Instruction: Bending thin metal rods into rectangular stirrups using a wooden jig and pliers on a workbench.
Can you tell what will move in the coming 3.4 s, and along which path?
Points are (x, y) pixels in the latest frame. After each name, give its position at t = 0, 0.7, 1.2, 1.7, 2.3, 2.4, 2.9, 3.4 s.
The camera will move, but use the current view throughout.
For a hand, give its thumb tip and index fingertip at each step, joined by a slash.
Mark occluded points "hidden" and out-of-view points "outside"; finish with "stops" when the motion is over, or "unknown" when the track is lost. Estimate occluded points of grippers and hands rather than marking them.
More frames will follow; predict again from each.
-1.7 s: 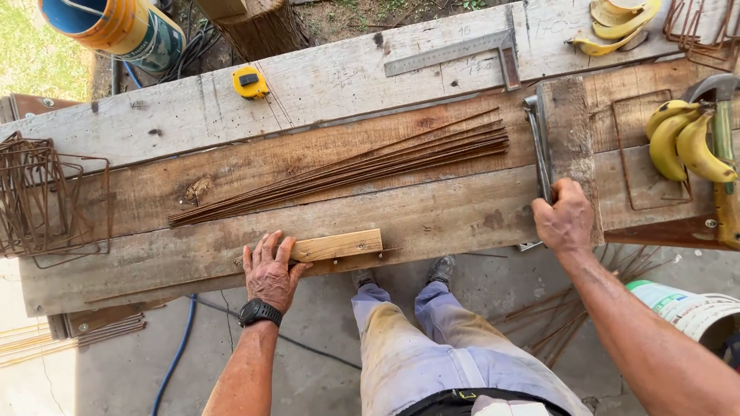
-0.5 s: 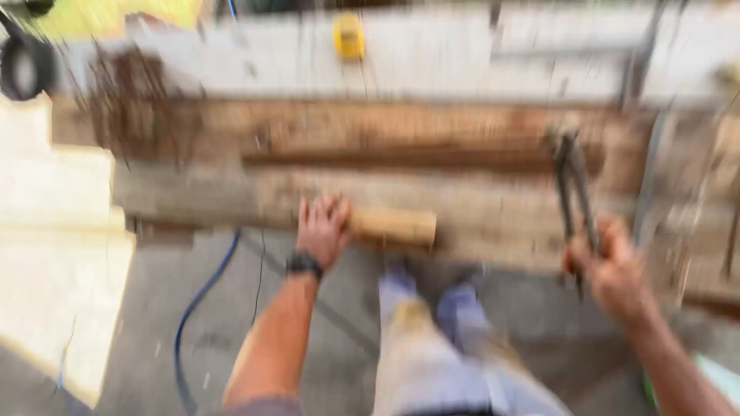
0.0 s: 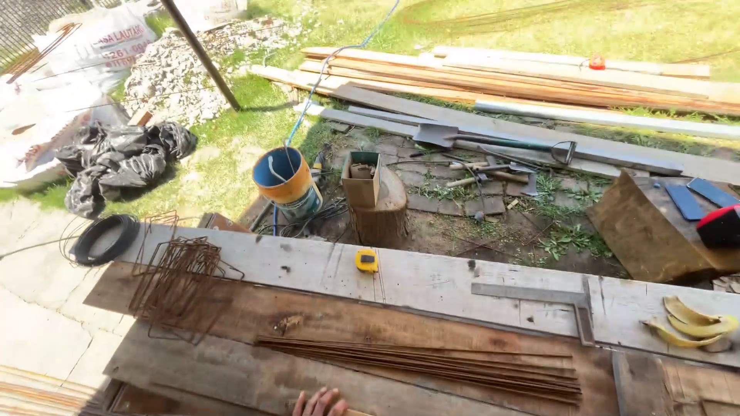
left hand: (344, 415)/(345, 404) outside/(344, 406) stops

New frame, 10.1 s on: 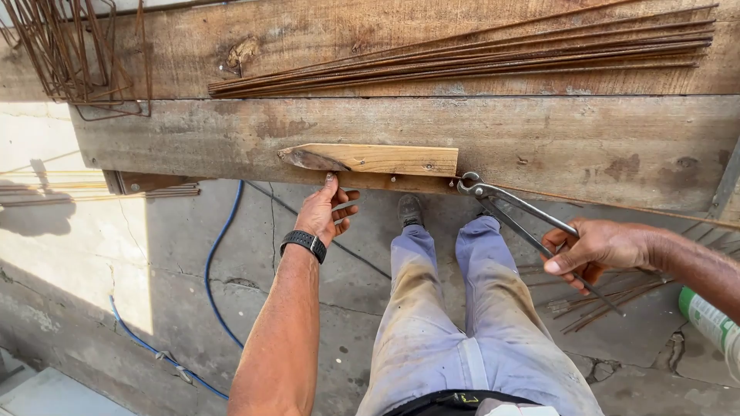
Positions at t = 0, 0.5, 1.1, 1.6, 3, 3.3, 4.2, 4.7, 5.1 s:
long-handled steel pincers: (541, 233) (470, 258) (428, 253) (418, 246) (486, 270) (478, 279) (503, 169) (514, 154) (570, 183)
thin rusty metal rod: (541, 194) (485, 229) (457, 237) (449, 241) (455, 237) (451, 241) (464, 192) (494, 184) (500, 187)
left hand: (332, 172)/(340, 197) (336, 173)/(346, 201) (338, 175)/(350, 203) (338, 176)/(352, 204) (337, 175)/(346, 202) (326, 180)/(338, 207) (376, 192)/(394, 202) (395, 188)/(403, 209) (393, 182)/(405, 206)
right hand: (545, 272)/(565, 264) (444, 295)/(448, 291) (391, 270)/(397, 268) (379, 258)/(385, 256) (458, 284)/(460, 287) (446, 290)/(449, 292) (509, 204)/(521, 205) (522, 190)/(536, 184) (574, 226)/(586, 228)

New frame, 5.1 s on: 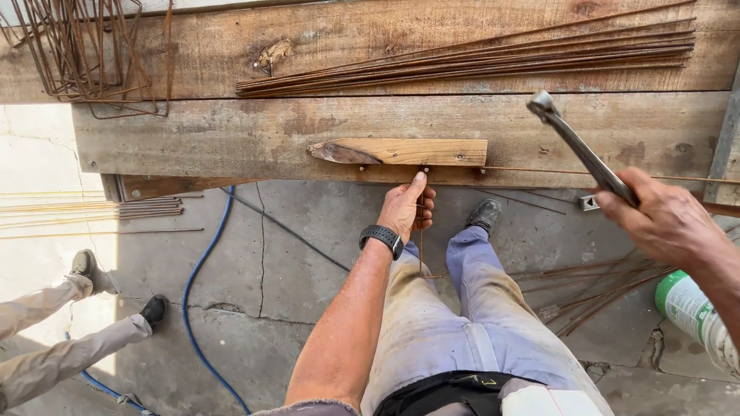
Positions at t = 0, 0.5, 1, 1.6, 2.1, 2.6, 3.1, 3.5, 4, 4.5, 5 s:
long-handled steel pincers: (592, 162) (582, 224) (572, 212) (572, 212) (540, 239) (479, 247) (454, 241) (447, 238) (443, 232) (454, 239) (534, 221)
thin rusty metal rod: (526, 170) (533, 170) (532, 167) (535, 169) (525, 187) (499, 217) (482, 220) (478, 221) (475, 218) (481, 220) (481, 215)
right hand: (600, 199)/(608, 203) (593, 237)/(580, 247) (589, 216)/(567, 225) (613, 255)/(636, 256) (560, 308)/(577, 297) (446, 311)/(449, 308) (408, 291)/(413, 292) (399, 284)/(411, 283) (392, 278)/(396, 273) (418, 289)/(408, 269) (495, 268)/(492, 265)

